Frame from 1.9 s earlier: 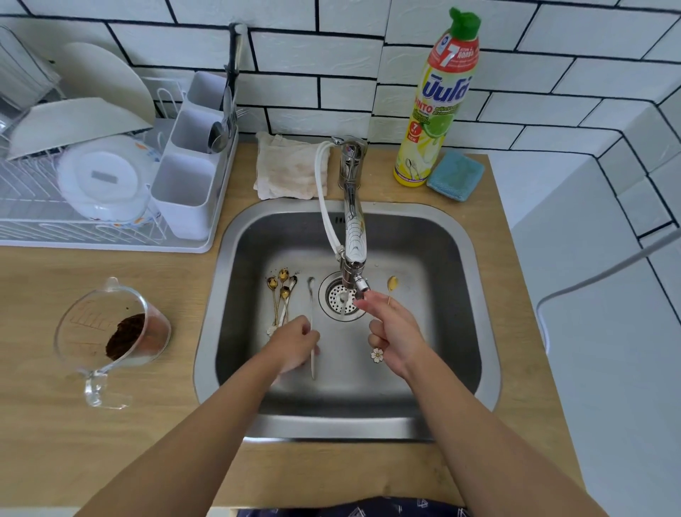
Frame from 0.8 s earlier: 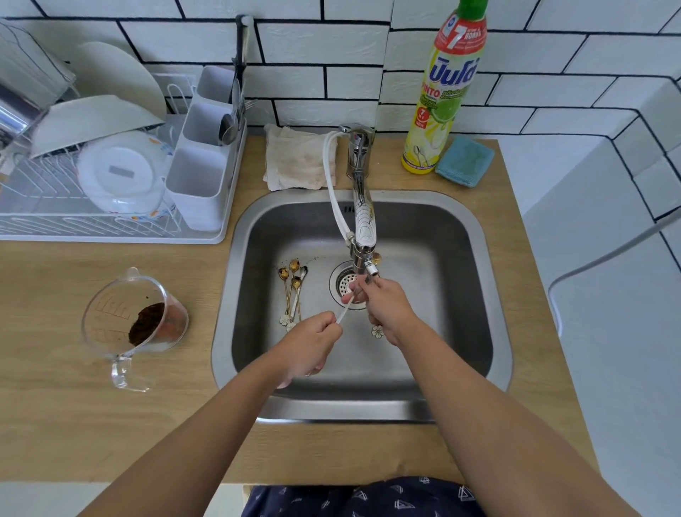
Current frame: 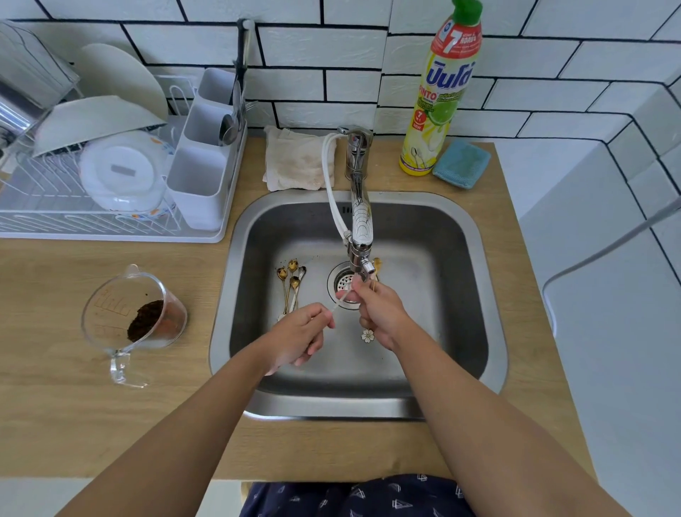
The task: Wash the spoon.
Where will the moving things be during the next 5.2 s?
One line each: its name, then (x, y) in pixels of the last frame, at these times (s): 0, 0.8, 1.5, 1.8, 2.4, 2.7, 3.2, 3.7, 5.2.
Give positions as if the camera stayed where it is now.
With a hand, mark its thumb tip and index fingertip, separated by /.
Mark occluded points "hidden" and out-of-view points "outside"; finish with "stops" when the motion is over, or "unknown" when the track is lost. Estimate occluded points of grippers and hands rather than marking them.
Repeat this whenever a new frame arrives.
gold spoon with flower end: (372, 300) (373, 297) (366, 306) (368, 299) (371, 299) (367, 299) (413, 284) (413, 290) (379, 302)
long silver spoon: (332, 309) (330, 316) (331, 315) (329, 315) (332, 318) (318, 316) (373, 280) (375, 288) (338, 304)
left hand: (329, 311)/(332, 330) (326, 315)/(326, 335) (328, 313)/(332, 337) (325, 314)/(327, 338) (329, 318)/(328, 343) (317, 310)/(314, 335) (362, 282)/(368, 295) (357, 290)/(364, 304) (340, 298)/(336, 317)
right hand: (357, 277)/(357, 289) (357, 276)/(349, 285) (344, 286)/(344, 286) (347, 279)/(344, 284) (359, 275)/(349, 286) (348, 277)/(350, 288) (399, 263)/(392, 267) (400, 268)/(394, 275) (349, 285)/(350, 294)

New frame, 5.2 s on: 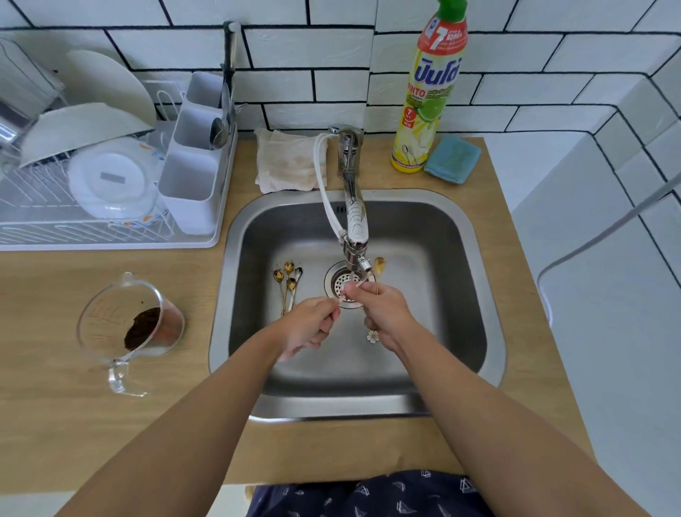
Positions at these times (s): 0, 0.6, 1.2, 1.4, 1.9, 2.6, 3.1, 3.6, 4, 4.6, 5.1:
gold spoon with flower end: (377, 300) (360, 304) (359, 305) (366, 300) (386, 294) (405, 288) (399, 291) (369, 297) (363, 307) (370, 300) (376, 290)
long silver spoon: (336, 304) (327, 300) (329, 299) (330, 302) (352, 291) (380, 275) (371, 278) (337, 307) (326, 322) (329, 316) (334, 307)
left hand: (338, 297)/(335, 316) (331, 290)/(316, 316) (326, 295)/(323, 318) (330, 295)/(320, 324) (337, 295)/(333, 315) (357, 279)/(350, 291) (357, 276)/(345, 300) (348, 289)/(350, 309) (329, 320)/(328, 331) (330, 311)/(326, 334) (332, 307)/(330, 328)
right hand: (346, 284)/(347, 293) (333, 286)/(335, 292) (331, 288)/(332, 299) (343, 282)/(338, 290) (366, 277)/(358, 284) (388, 268)/(383, 274) (380, 267)/(386, 282) (344, 283)/(340, 289) (328, 298)/(347, 289) (348, 283)/(346, 289) (356, 276)/(351, 280)

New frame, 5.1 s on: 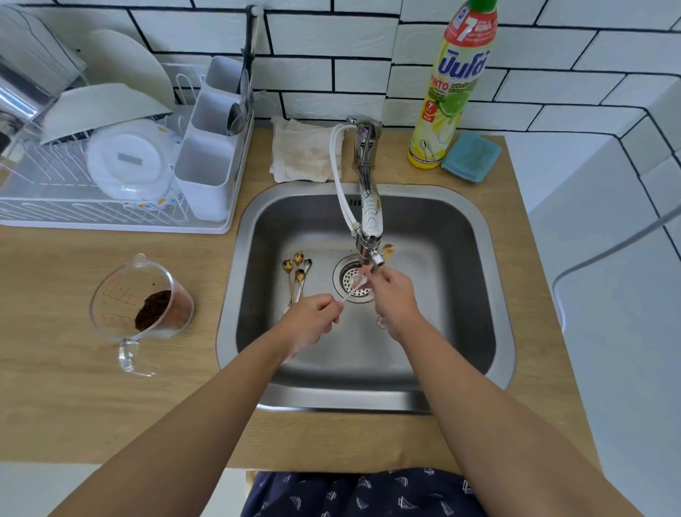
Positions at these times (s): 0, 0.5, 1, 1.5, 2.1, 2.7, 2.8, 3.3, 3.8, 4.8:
gold spoon with flower end: (385, 286) (374, 297) (376, 294) (445, 274) (387, 294) (387, 290) (384, 292) (378, 291) (362, 302) (410, 280)
long silver spoon: (343, 301) (341, 299) (339, 304) (410, 263) (345, 298) (346, 299) (344, 299) (342, 300) (334, 319) (390, 262)
left hand: (340, 300)/(337, 321) (338, 295)/(338, 318) (344, 305)/(341, 320) (371, 268)/(374, 276) (344, 287)/(352, 301) (341, 297)/(340, 308) (340, 299)/(338, 309) (343, 301)/(336, 308) (341, 299)/(346, 310) (352, 261)/(357, 285)
right hand: (366, 270)/(361, 274) (345, 282)/(359, 272) (355, 272)/(352, 274) (440, 251)/(427, 256) (360, 280)/(364, 283) (362, 273)/(358, 282) (357, 278)/(354, 286) (355, 275)/(347, 281) (339, 285)/(354, 265) (395, 258)/(390, 264)

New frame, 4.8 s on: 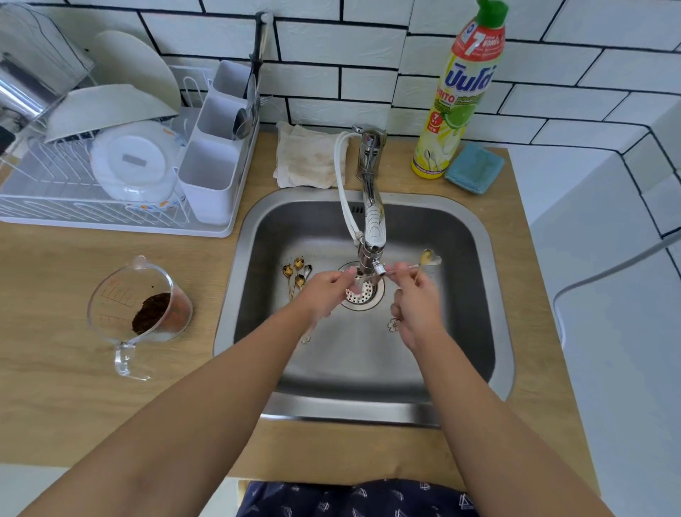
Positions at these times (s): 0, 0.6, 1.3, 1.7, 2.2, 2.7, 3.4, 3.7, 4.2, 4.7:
gold spoon with flower end: (411, 290) (392, 298) (411, 310) (406, 312) (381, 298) (378, 301) (377, 299) (380, 300) stops
long silver spoon: (392, 271) (395, 290) (414, 295) (406, 297) (379, 290) (371, 291) (378, 286) (380, 286) (382, 282) (387, 279)
gold spoon with flower end: (301, 296) (301, 296) (302, 301) (357, 304) (349, 309) (347, 306) (347, 302) (346, 307) stops
left hand: (353, 269)/(357, 293) (377, 310)/(369, 320) (301, 306)/(296, 310) (357, 309)/(360, 318) (352, 311)/(352, 321) (347, 309)/(346, 319) (352, 299)/(346, 313) (348, 306)/(345, 319) (347, 303)/(350, 321) (342, 307)/(344, 325)
right hand: (396, 267)/(391, 273) (391, 279)/(378, 293) (407, 287)/(394, 294) (378, 293)/(387, 291) (345, 294)/(359, 281) (342, 290)/(352, 287) (357, 278)/(351, 280) (358, 276)/(354, 289) (356, 279)/(356, 282) (367, 278)/(356, 282)

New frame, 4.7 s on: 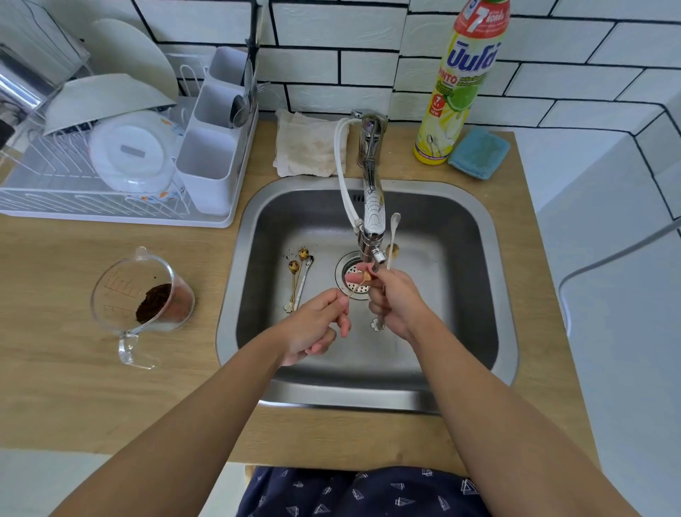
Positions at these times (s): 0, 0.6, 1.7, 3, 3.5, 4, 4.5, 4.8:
gold spoon with flower end: (346, 297) (344, 295) (352, 288) (365, 275) (351, 294) (363, 276) (352, 295) (349, 295)
left hand: (344, 297)/(345, 314) (343, 290)/(345, 304) (357, 280)/(357, 300) (354, 279)/(366, 294) (346, 298)/(348, 307) (356, 285)/(366, 303) (347, 291)/(354, 311) (350, 290)/(345, 309)
right hand: (369, 267)/(357, 272) (369, 267)/(360, 267) (376, 264)/(369, 273) (355, 280)/(362, 275) (365, 269)/(362, 271) (361, 269)/(362, 274) (362, 267)/(362, 271) (354, 275)/(355, 278)

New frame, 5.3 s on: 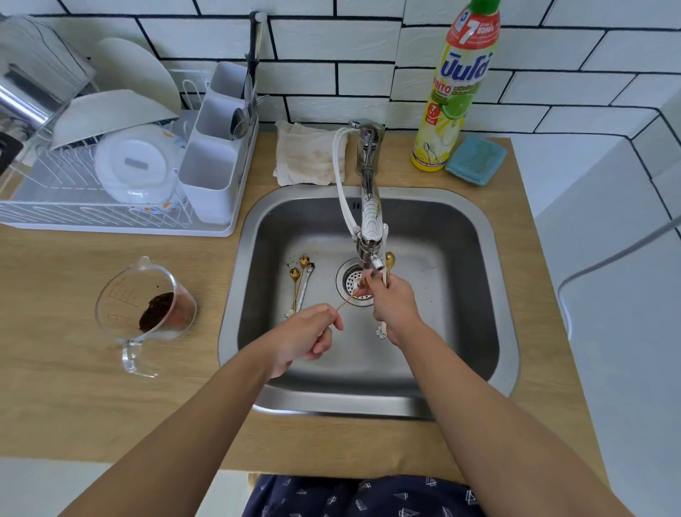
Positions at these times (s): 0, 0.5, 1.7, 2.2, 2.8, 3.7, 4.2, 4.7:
gold spoon with flower end: (386, 294) (380, 301) (435, 291) (431, 285) (406, 283) (382, 297) (385, 290) (379, 304)
long silver spoon: (384, 279) (375, 285) (439, 275) (434, 269) (408, 266) (381, 285) (386, 274) (374, 288)
gold spoon with flower end: (340, 306) (343, 303) (392, 276) (393, 272) (380, 268) (351, 304) (346, 307) (343, 297)
left hand: (331, 313)/(340, 330) (334, 311)/(340, 327) (368, 274)/(363, 289) (368, 274)/(373, 288) (371, 287)/(365, 314) (350, 305)/(354, 312) (343, 302)/(346, 315) (340, 297)/(342, 308)
right hand: (371, 269)/(364, 280) (357, 276)/(354, 282) (419, 269)/(418, 274) (411, 259)/(406, 269) (379, 265)/(384, 264) (354, 281)/(360, 287) (372, 266)/(363, 270) (356, 278)/(353, 287)

